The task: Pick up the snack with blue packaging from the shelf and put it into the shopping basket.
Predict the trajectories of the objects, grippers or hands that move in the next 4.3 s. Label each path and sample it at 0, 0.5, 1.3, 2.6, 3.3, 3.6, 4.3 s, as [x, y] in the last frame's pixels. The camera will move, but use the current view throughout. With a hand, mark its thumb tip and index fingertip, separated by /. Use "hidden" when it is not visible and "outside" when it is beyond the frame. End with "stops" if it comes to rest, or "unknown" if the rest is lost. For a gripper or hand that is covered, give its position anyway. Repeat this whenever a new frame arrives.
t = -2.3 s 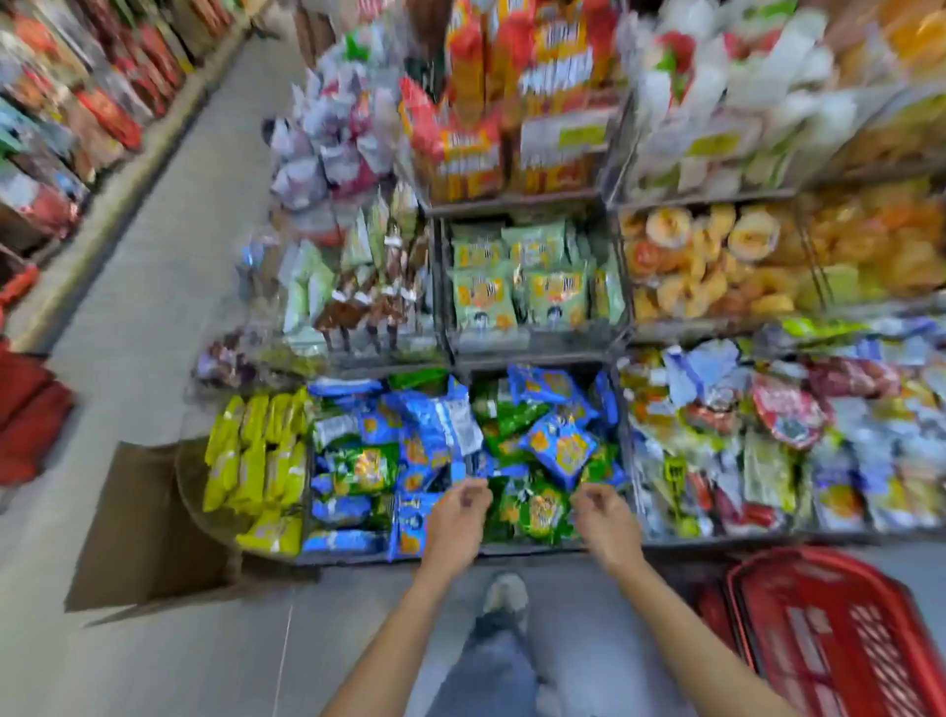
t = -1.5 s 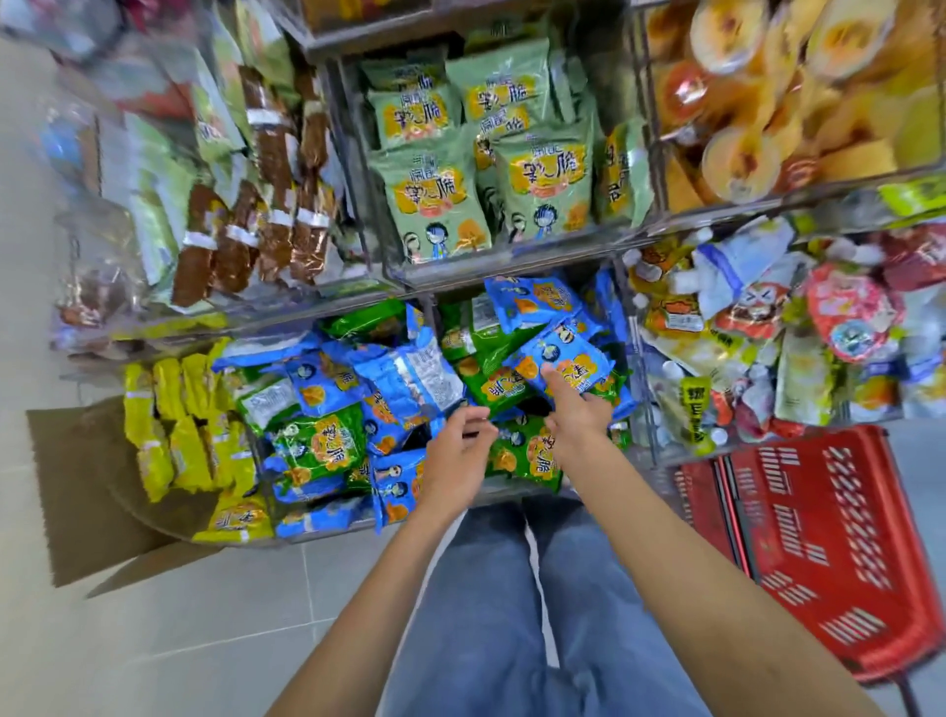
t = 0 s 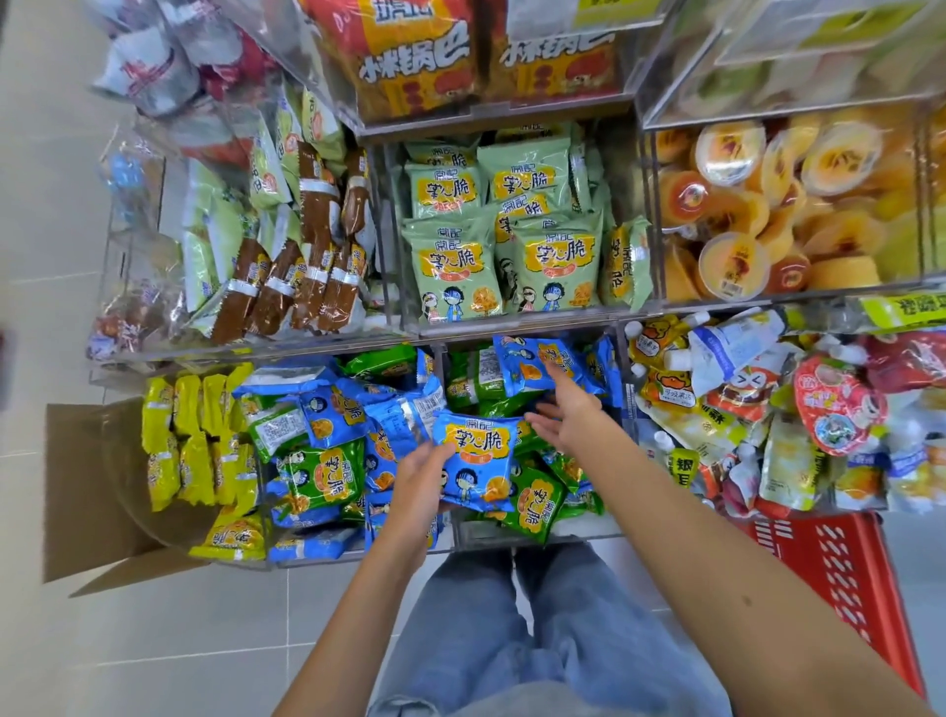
blue snack packet: [476, 458] [469, 438] hidden hidden hidden hidden hidden
blue snack packet: [541, 364] [560, 388] [491, 438] hidden hidden hidden hidden
blue snack packet: hidden hidden [567, 380] [525, 410] [509, 426] stops
left hand: [449, 439]/[456, 446] [452, 425]/[444, 422] [494, 421]/[479, 421] [519, 383]/[523, 383] [507, 418]/[490, 410] [506, 421]/[488, 414] [506, 422]/[479, 411]
right hand: [539, 359]/[552, 393] [573, 393]/[573, 399] [571, 400]/[585, 403] [555, 389]/[543, 374] [593, 401]/[619, 392] [587, 401]/[610, 377] [620, 385]/[631, 358]

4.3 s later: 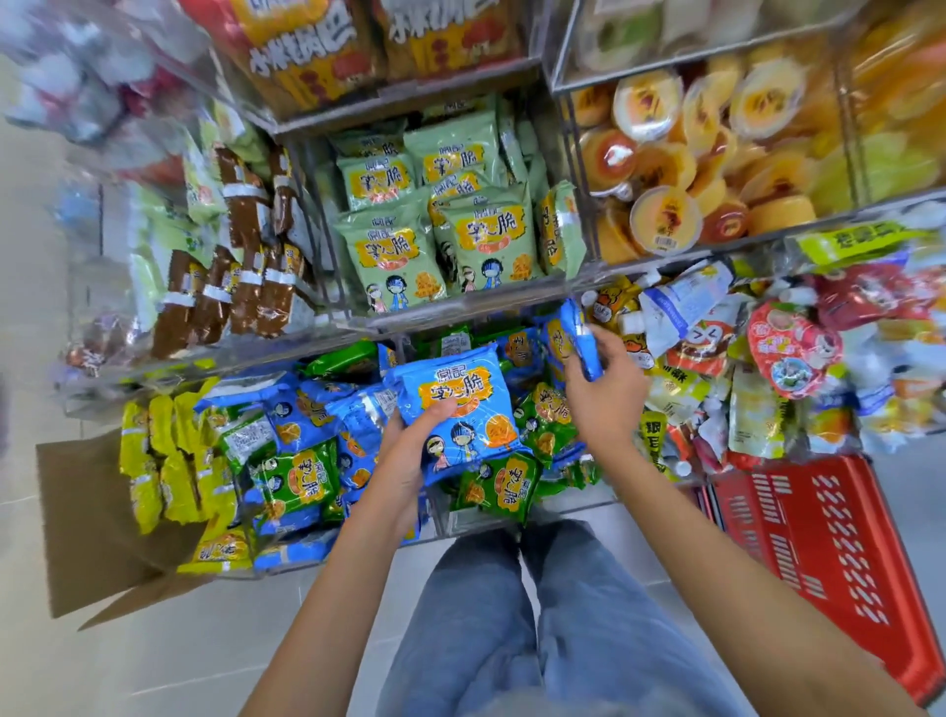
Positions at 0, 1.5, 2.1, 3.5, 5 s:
blue snack packet: hidden hidden hidden [776, 487] [744, 489]
blue snack packet: [457, 409] [877, 621] [782, 493] [791, 514] [767, 499]
blue snack packet: [573, 340] outside [753, 518] hidden hidden
left hand: [454, 401]/[435, 396] [876, 617]/[855, 595] [784, 493]/[775, 470] [806, 511]/[770, 482] [754, 508]/[741, 494]
right hand: [573, 353]/[581, 325] outside [744, 513]/[752, 514] [789, 518]/[778, 505] [754, 518]/[741, 508]

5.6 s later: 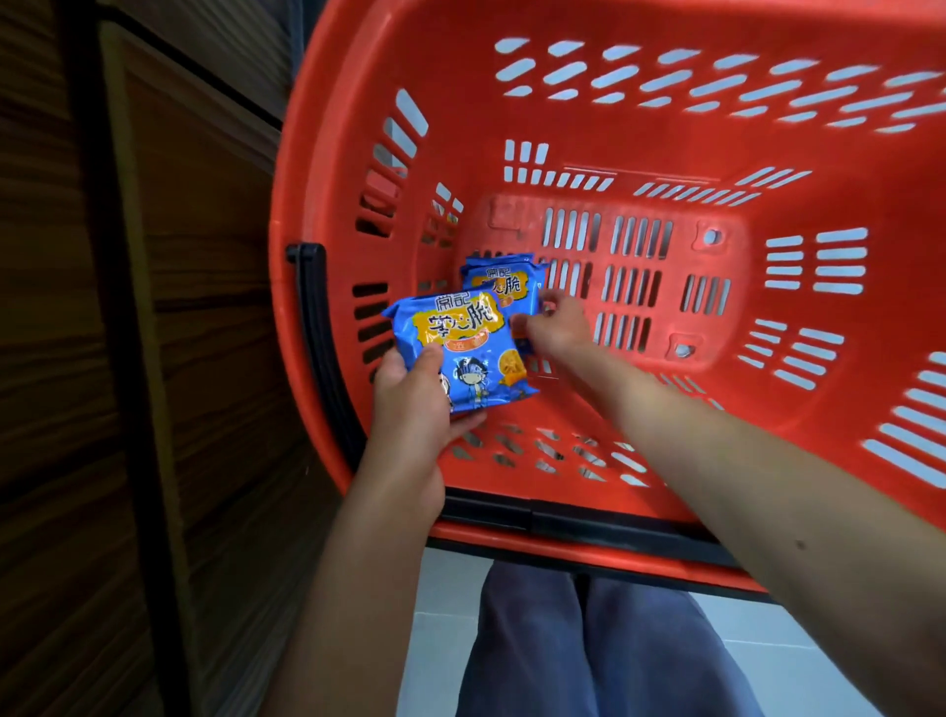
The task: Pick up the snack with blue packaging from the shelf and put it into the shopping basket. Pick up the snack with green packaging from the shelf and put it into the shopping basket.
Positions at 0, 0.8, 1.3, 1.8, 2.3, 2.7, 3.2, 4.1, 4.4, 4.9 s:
blue snack packet: [463, 347] [484, 326] [495, 298] [489, 304] [496, 313] [496, 313] [496, 313] hidden hidden hidden
left hand: [433, 342]/[449, 332] [459, 320]/[478, 309] [392, 331]/[384, 274] [394, 330]/[389, 284] [424, 526]/[388, 420] unknown
right hand: [513, 320]/[518, 310] [508, 301]/[502, 314] [511, 304]/[533, 287] [497, 304]/[525, 283] [695, 484]/[693, 392] unknown

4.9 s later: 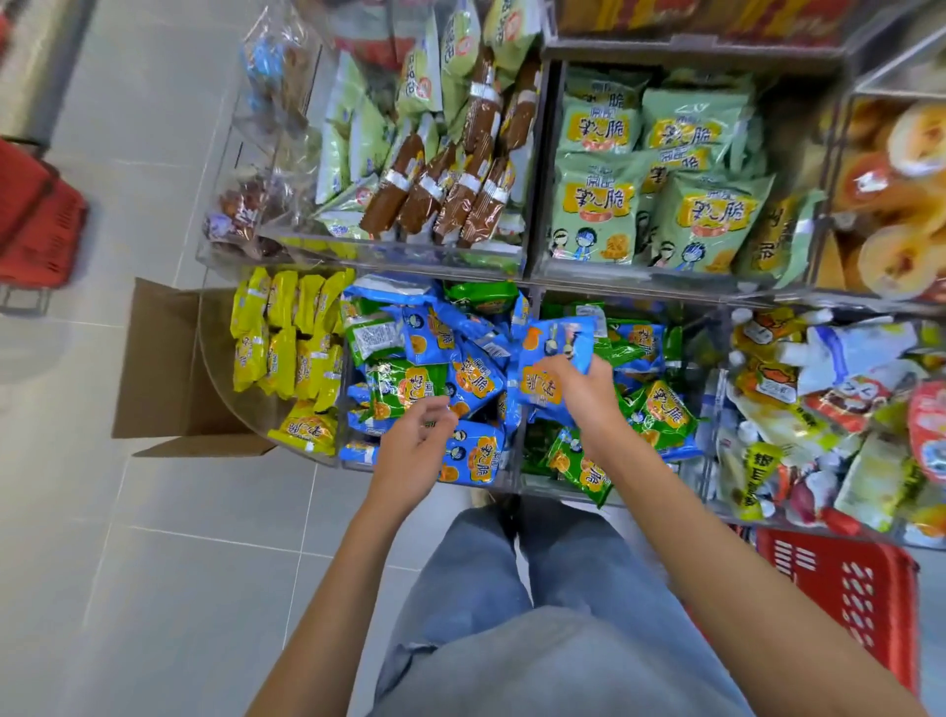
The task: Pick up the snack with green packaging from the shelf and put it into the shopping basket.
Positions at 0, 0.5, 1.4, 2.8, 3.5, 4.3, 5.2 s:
blue snack packet: [551, 362] [589, 403] [557, 400] [545, 445] [575, 425] hidden hidden
blue snack packet: [677, 448] [677, 448] hidden [695, 442] [744, 450] [625, 453] [545, 411]
left hand: [449, 411]/[453, 396] [548, 404]/[552, 410] [558, 383]/[545, 379] [570, 412]/[548, 420] [601, 392]/[575, 400] [648, 449]/[634, 421] [557, 401]/[543, 396]
right hand: [539, 363]/[549, 366] [599, 390]/[580, 389] [673, 439]/[639, 442] [707, 438]/[715, 453] [804, 440]/[792, 442] [669, 374]/[636, 389] [646, 349]/[670, 350]

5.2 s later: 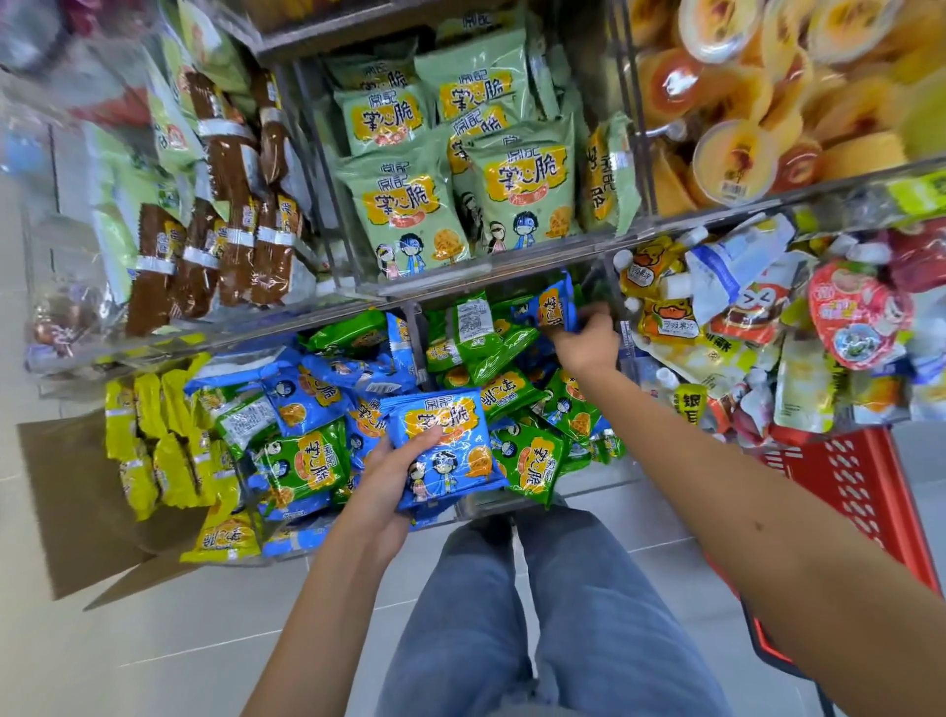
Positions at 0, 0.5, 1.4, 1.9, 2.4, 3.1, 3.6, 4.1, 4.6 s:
blue snack packet: [544, 308] [570, 356] [414, 417] [390, 430] [412, 438] [719, 651] outside [826, 522] [758, 490]
green snack packet: [466, 324] [466, 324] [466, 324] [466, 329] [540, 344] outside outside [833, 591] [723, 548]
left hand: [445, 431]/[440, 423] [442, 404]/[410, 395] [415, 407]/[429, 409] [390, 420]/[406, 418] [416, 425]/[428, 430] [747, 680]/[726, 653] outside [856, 534]/[820, 505] [776, 497]/[756, 488]
right hand: [543, 326]/[568, 318] [587, 326]/[585, 307] [470, 334]/[468, 315] [459, 351]/[454, 305] [539, 337]/[536, 339] outside outside [835, 587]/[840, 590] [731, 558]/[734, 565]

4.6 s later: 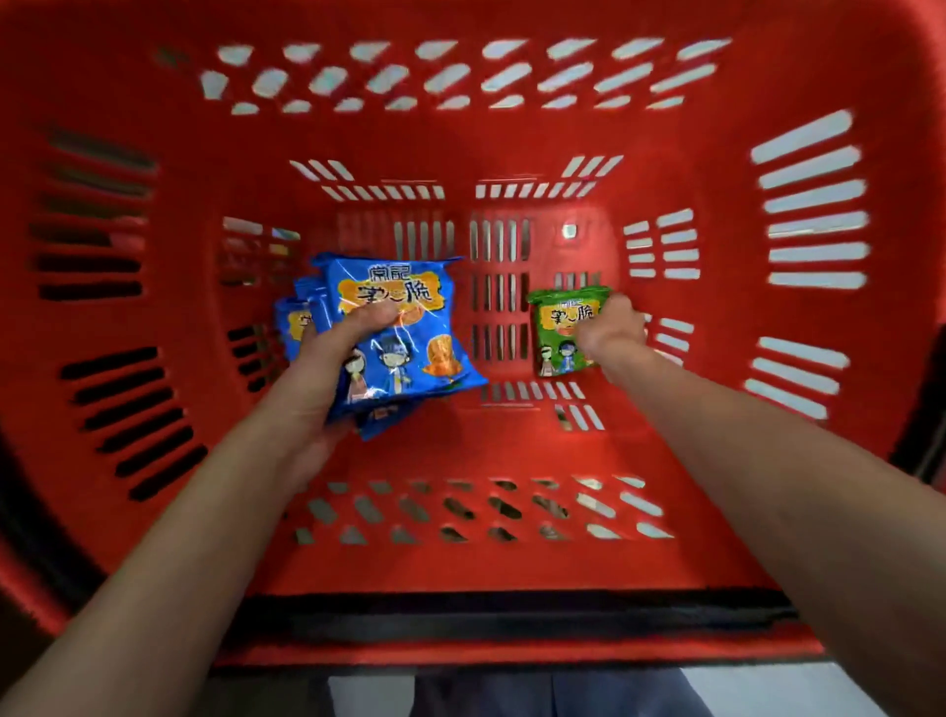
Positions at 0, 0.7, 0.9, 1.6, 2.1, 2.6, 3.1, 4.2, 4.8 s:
blue snack packet: hidden hidden hidden hidden [278, 361] [276, 354] [233, 322] [237, 250] [237, 250]
blue snack packet: hidden hidden [305, 353] [305, 344] [344, 246] [338, 243] [301, 224] hidden hidden
blue snack packet: [396, 328] [360, 317] [394, 252] [342, 243] hidden hidden hidden hidden hidden
green snack packet: [568, 331] [526, 331] stops
left hand: [399, 316]/[403, 309] [294, 272]/[311, 296] [323, 327]/[296, 334] [321, 314]/[317, 321] [279, 319]/[290, 334] [303, 333]/[285, 323] [288, 317]/[281, 300] [295, 380]/[267, 341] unknown
right hand: [589, 327]/[608, 313] [376, 320]/[386, 296] [406, 254]/[411, 230] [361, 232]/[360, 214] [352, 274]/[364, 249] [350, 245]/[362, 236] [318, 309]/[333, 305] [365, 263]/[401, 243] unknown

